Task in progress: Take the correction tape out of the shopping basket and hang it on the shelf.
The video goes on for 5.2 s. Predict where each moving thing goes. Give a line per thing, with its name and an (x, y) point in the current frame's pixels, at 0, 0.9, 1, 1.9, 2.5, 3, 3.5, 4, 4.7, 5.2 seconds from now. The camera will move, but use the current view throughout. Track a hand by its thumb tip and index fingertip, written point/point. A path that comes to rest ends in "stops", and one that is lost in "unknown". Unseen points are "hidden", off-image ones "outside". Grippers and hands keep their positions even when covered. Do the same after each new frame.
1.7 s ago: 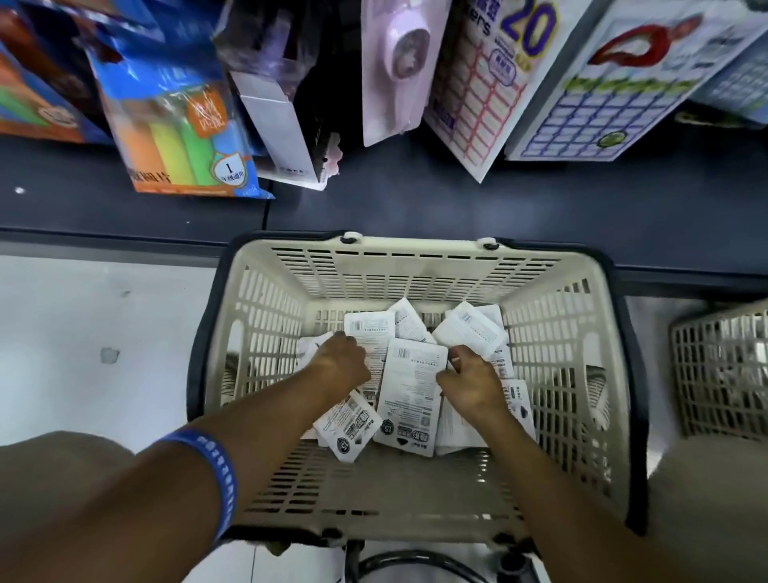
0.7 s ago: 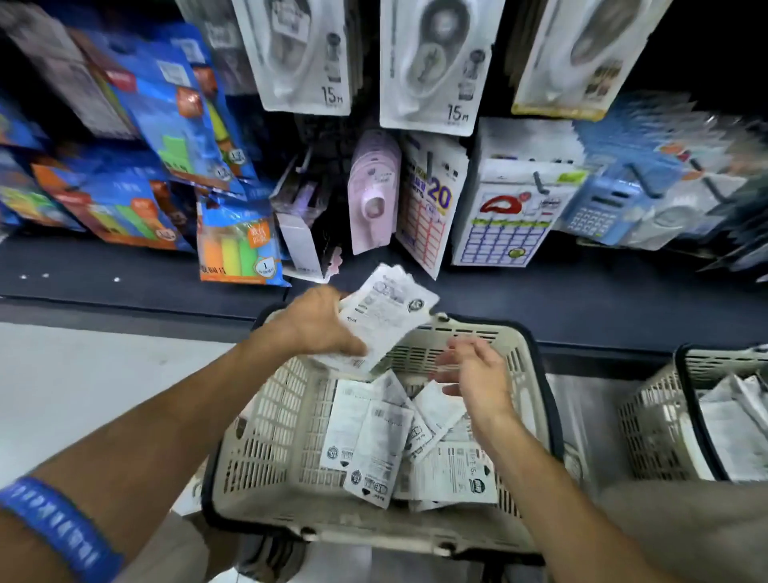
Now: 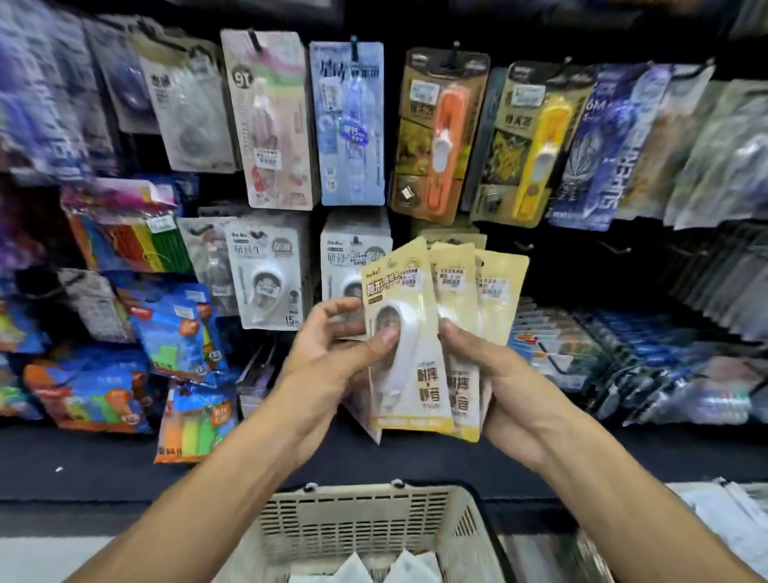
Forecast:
bunch of yellow correction tape packs: (434, 339) (397, 292) (393, 291) (419, 292) (423, 297) (456, 280) (449, 276) (425, 272) hidden hidden
left hand: (398, 340)/(384, 314) (388, 295)/(374, 274) (384, 296)/(369, 274) (383, 296)/(372, 274) (426, 296)/(415, 276) (397, 313)/(380, 259) (391, 319)/(378, 263) (388, 316)/(374, 263) outside outside
right hand: (439, 338)/(408, 337) (495, 306)/(483, 320) (492, 306)/(484, 318) (499, 303)/(500, 310) (434, 325)/(453, 307) (482, 314)/(470, 283) (450, 241)/(436, 245) (436, 237)/(421, 241) outside outside

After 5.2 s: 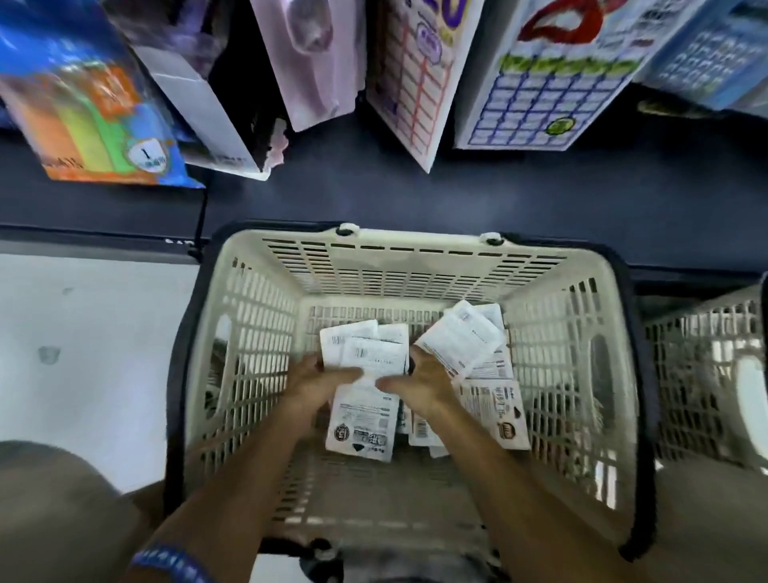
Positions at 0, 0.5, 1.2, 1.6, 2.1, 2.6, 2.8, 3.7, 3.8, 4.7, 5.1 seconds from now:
bunch of yellow correction tape packs: (364, 387) (378, 382) outside hidden outside hidden outside outside outside outside outside
left hand: (364, 380)/(351, 360) (390, 364)/(374, 333) unknown
right hand: (372, 386)/(383, 358) (381, 361)/(371, 341) unknown

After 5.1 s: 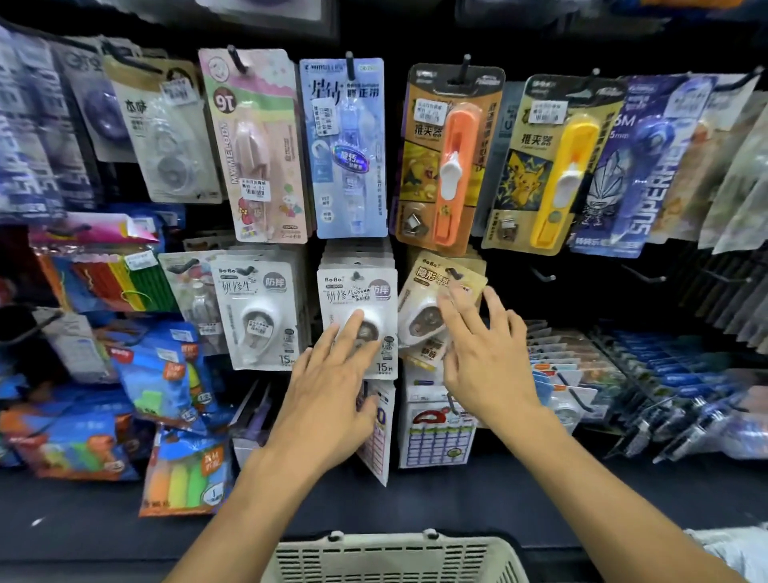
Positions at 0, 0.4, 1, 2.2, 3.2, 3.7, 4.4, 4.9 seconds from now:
bunch of yellow correction tape packs: (434, 310) (430, 300) (440, 282) stops
yellow correction tape pack: hidden hidden outside outside (326, 363) (291, 339) (292, 355) (297, 347)
yellow correction tape pack: hidden hidden hidden hidden (427, 343) (344, 292) (352, 305) (377, 312)
white correction tape pack: hidden hidden outside outside (450, 398) (450, 375) (436, 379) (540, 344)
left hand: (373, 386)/(378, 323) (376, 384)/(382, 326) outside outside (370, 423)/(361, 379) (348, 393)/(341, 336) (338, 374)/(340, 348) (355, 370)/(333, 340)
right hand: (450, 348)/(446, 297) (442, 325)/(441, 267) outside outside (477, 406)/(464, 406) (420, 385)/(425, 340) (476, 341)/(462, 318) (538, 315)/(562, 302)

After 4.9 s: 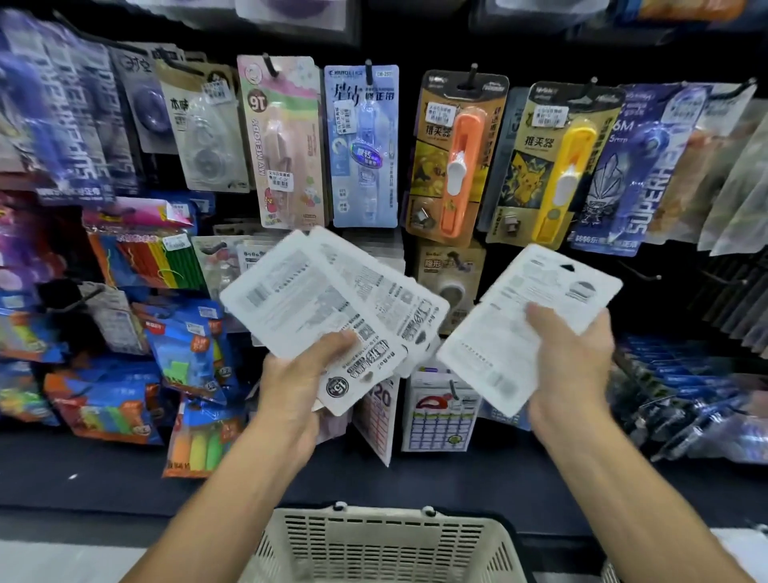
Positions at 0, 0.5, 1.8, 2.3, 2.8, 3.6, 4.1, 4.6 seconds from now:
yellow correction tape pack: (312, 320) (313, 314) (350, 362) (240, 348) (212, 354) (272, 358) (268, 354) (341, 385)
yellow correction tape pack: (384, 295) (418, 296) (388, 294) (301, 283) (281, 288) (357, 325) (382, 321) (404, 362)
white correction tape pack: (529, 328) (353, 351) (457, 334) (432, 333) (352, 315) (356, 266) stops
left hand: (361, 344)/(344, 318) (371, 344)/(367, 323) (381, 364)/(376, 339) (269, 338)/(277, 313) (242, 341)/(249, 316) (309, 357)/(299, 329) (302, 348)/(301, 335) (382, 370)/(371, 349)
right hand: (530, 303)/(553, 292) (354, 378)/(361, 304) (440, 337)/(468, 298) (420, 333)/(437, 295) (370, 311)/(381, 289) (364, 350)/(368, 319) (420, 334)/(435, 340) (420, 341)/(411, 326)

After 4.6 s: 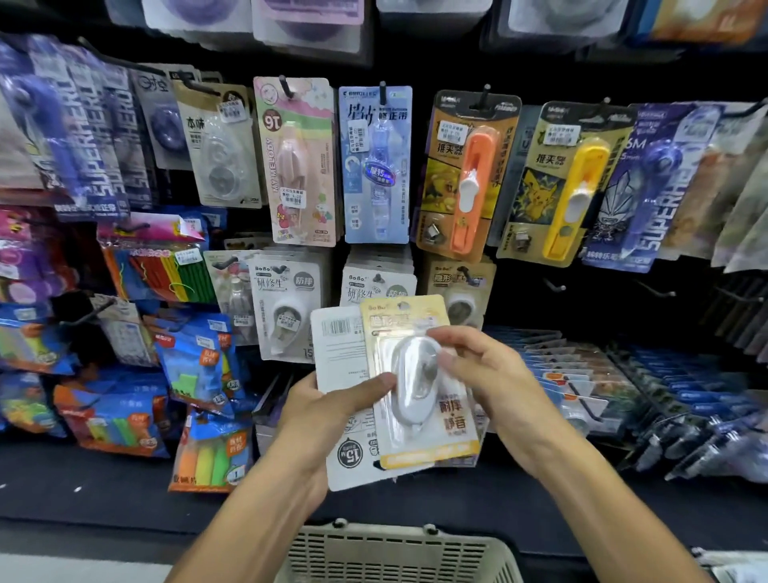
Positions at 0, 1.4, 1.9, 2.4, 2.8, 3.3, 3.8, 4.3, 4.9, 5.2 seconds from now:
beige shopping basket with black handles: (396, 557) (396, 557) (396, 557) (396, 557) (396, 557) (396, 557) (396, 557) (396, 557) outside outside
yellow correction tape pack: (354, 403) (414, 337) (353, 313) (367, 336) (442, 354) (482, 343) (462, 325) stops
yellow correction tape pack: (418, 380) (461, 386) (481, 345) (481, 331) (450, 353) (489, 343) (462, 315) (462, 315) hidden hidden
white correction tape pack: (378, 286) (378, 286) (378, 286) (378, 286) (378, 286) (383, 330) (380, 317) (276, 330) (283, 318) (283, 318)
left hand: (396, 389)/(383, 365) (414, 377)/(402, 332) (360, 355)/(332, 310) (376, 374)/(352, 332) (437, 410)/(425, 354) (376, 368)/(372, 344) (394, 342)/(372, 322) (269, 339)/(254, 300) (264, 442)/(255, 420) outside/(296, 559)
right hand: (434, 359)/(424, 344) (445, 374)/(439, 335) (502, 375)/(506, 354) (501, 377)/(518, 339) (461, 362)/(486, 326) (506, 355)/(502, 317) (453, 390)/(450, 355) (417, 413)/(410, 383) outside/(488, 560) outside

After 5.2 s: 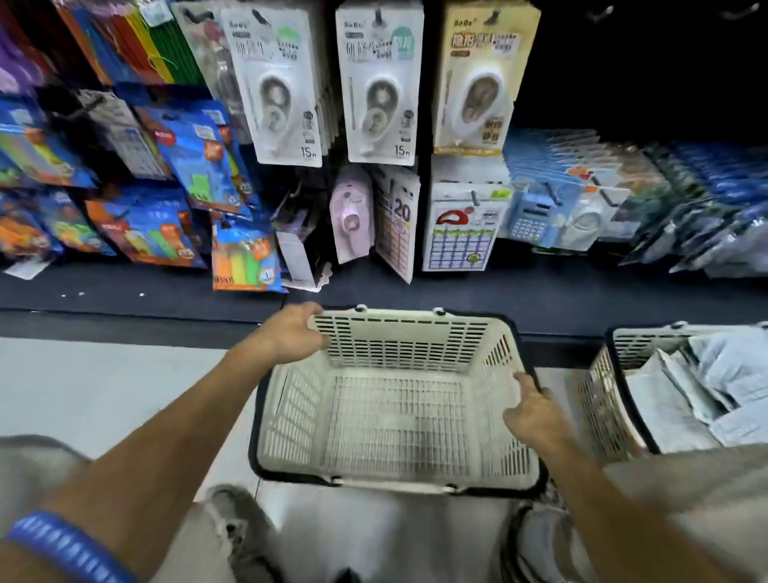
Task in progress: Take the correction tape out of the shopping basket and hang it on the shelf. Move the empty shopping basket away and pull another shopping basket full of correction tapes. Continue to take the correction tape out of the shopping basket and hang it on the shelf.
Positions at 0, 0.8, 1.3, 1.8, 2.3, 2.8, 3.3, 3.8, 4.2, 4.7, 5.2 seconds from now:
beige shopping basket with black handles: (397, 403) (214, 368) stops
beige shopping basket with black handles: (684, 394) (684, 394) (684, 394) outside (760, 432) (633, 425) stops
white correction tape pack: hidden hidden hidden hidden hidden hidden hidden (688, 362) (620, 343) (625, 325) (520, 105)
white correction tape pack: hidden hidden hidden hidden hidden hidden hidden (706, 375) (650, 280) (674, 244) (640, 56)
left hand: (325, 345)/(322, 320) (338, 335)/(335, 307) (499, 369)/(499, 337) (530, 391)/(531, 365) (582, 371)/(577, 372) (483, 372)/(466, 364) (551, 382)/(548, 367) (561, 354)/(562, 358) (602, 292)/(627, 306) (610, 261)/(629, 239) (527, 34)/(528, 14)
right hand: (511, 410)/(517, 374) (339, 414)/(332, 389) (544, 375)/(542, 364) (613, 419)/(620, 394) (600, 441)/(599, 406) (503, 443)/(493, 435) (617, 420)/(618, 388) (656, 349)/(653, 334) (663, 363)/(622, 345) (681, 241)/(687, 216) (662, 20)/(672, 12)

